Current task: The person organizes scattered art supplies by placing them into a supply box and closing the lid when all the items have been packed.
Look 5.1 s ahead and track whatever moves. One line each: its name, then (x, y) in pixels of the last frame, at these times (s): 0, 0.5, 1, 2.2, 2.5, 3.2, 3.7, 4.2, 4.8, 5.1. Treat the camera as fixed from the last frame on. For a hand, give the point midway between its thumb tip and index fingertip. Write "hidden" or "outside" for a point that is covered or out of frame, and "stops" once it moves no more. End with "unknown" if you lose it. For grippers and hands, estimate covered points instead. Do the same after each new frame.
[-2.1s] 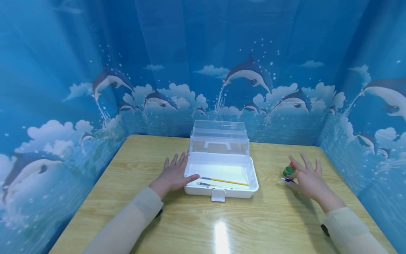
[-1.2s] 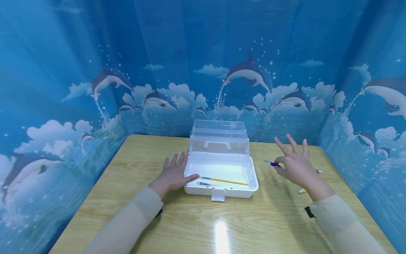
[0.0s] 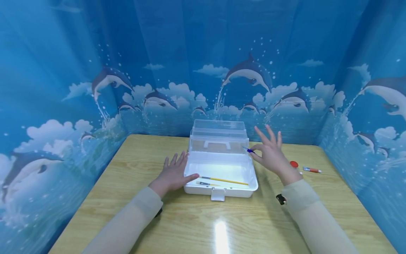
purple paint tube: (250, 150) (243, 154) (240, 156) (237, 159) stops
right hand: (250, 153) (242, 156) (241, 160) unknown

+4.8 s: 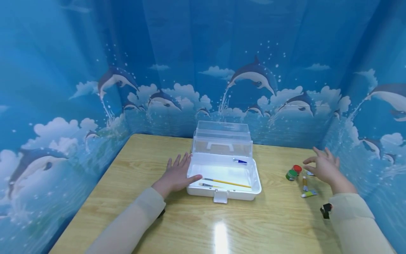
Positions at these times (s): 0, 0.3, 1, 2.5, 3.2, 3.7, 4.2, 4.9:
red paint tube: (311, 174) (311, 174) (311, 173) (310, 178) (310, 182) hidden hidden hidden
right hand: (304, 166) (306, 170) (313, 175) (312, 181) (311, 178) (312, 180) (310, 182) (305, 184)

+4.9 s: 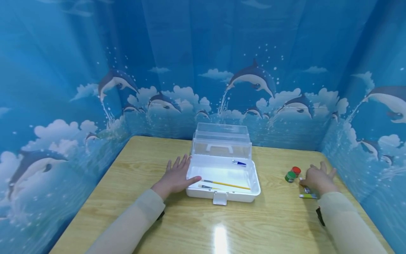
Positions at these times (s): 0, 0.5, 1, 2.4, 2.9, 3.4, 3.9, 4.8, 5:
ochre paint tube: (304, 186) (307, 185) (308, 176) (268, 146) (247, 146) (233, 149) (227, 155) (225, 159) (224, 160)
right hand: (304, 185) (306, 184) (307, 177) (266, 147) (246, 148) (232, 151) (226, 157) (223, 162) (223, 163)

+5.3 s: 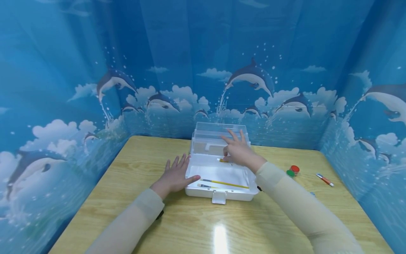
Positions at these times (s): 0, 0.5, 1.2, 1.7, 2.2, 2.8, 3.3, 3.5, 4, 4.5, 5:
right hand: (223, 161) (229, 160) (246, 159) (268, 160) (286, 160) (305, 166) (312, 175) (317, 175) (322, 173) (319, 176) (312, 173)

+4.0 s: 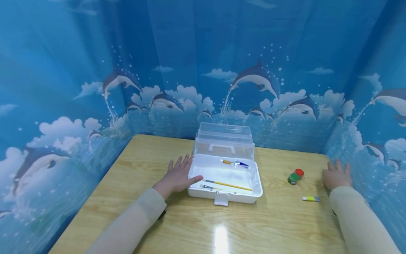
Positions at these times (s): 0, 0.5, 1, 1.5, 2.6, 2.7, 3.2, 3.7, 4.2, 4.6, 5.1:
red paint tube: hidden hidden hidden (314, 183) (303, 158) (301, 156) (284, 149) (267, 143) (246, 143) (231, 143) (215, 147)
right hand: (327, 177) (324, 180) (317, 177) (314, 182) (305, 164) (302, 162) (285, 155) (267, 147) (245, 146) (229, 145) (214, 150)

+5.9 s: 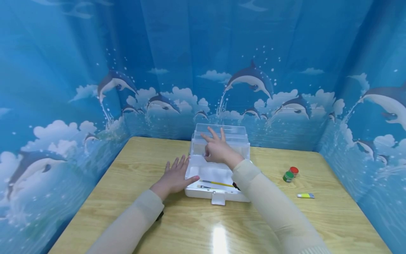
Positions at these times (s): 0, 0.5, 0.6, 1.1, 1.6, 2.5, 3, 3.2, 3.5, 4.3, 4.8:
right hand: (206, 160) (206, 161) (206, 162) (209, 160) (216, 158) (240, 159) (254, 161) (259, 163) (269, 167) (294, 182) (299, 192)

